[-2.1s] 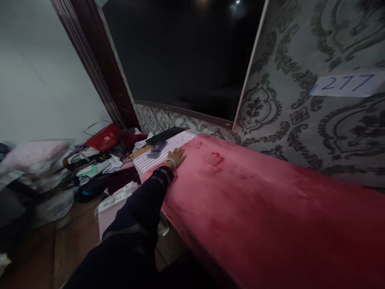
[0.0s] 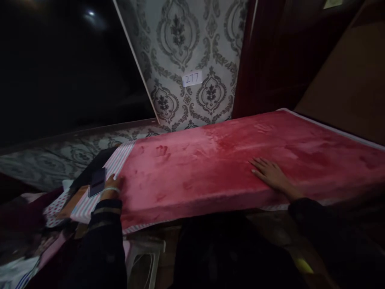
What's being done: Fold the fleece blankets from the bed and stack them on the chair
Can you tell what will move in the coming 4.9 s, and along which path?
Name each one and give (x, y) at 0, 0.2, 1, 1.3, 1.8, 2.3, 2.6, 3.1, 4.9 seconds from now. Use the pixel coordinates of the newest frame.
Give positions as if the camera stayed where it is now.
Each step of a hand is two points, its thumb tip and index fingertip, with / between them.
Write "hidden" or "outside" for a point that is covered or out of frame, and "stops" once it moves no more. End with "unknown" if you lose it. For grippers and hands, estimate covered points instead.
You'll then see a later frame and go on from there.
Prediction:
red fleece blanket: (232, 165) (232, 165) (228, 164) (229, 164) (227, 167) (230, 168) (228, 169) (227, 169) (222, 157)
right hand: (252, 170)/(248, 161) (252, 170)/(248, 161) (229, 162)/(225, 158) (227, 162)/(224, 157) (220, 167)/(218, 153) (215, 165)/(213, 155) (216, 161)/(213, 160) (221, 153)/(217, 154) (205, 136)/(202, 136)

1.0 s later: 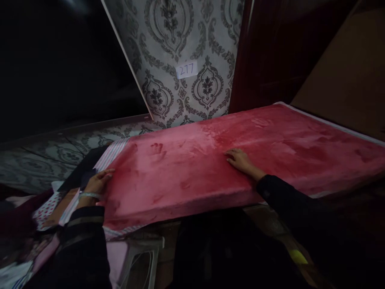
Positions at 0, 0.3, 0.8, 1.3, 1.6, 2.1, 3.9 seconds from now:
red fleece blanket: (226, 161) (227, 161) (225, 165) (229, 166) (225, 165) (224, 165) (219, 152)
left hand: (112, 174)/(114, 169) (104, 167)/(105, 158) (82, 159)/(78, 150) (65, 150)/(58, 136) (64, 147)/(58, 134) (63, 150)/(59, 138) (131, 148)/(128, 147)
right hand: (227, 158)/(223, 154) (224, 159)/(221, 153) (217, 164)/(215, 150) (212, 162)/(210, 152) (213, 158)/(211, 157) (219, 150)/(215, 151) (202, 132)/(199, 133)

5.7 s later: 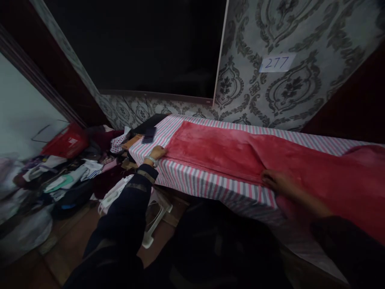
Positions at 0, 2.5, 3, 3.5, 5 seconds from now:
red fleece blanket: (268, 165) (235, 155) (245, 157) (244, 152) (240, 163)
right hand: (264, 177)/(262, 179) outside outside (279, 124)/(276, 127) (322, 196)/(314, 195)

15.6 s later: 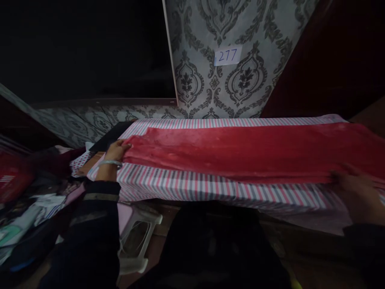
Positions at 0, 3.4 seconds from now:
left hand: (134, 146)/(132, 142) (138, 156)/(135, 157)

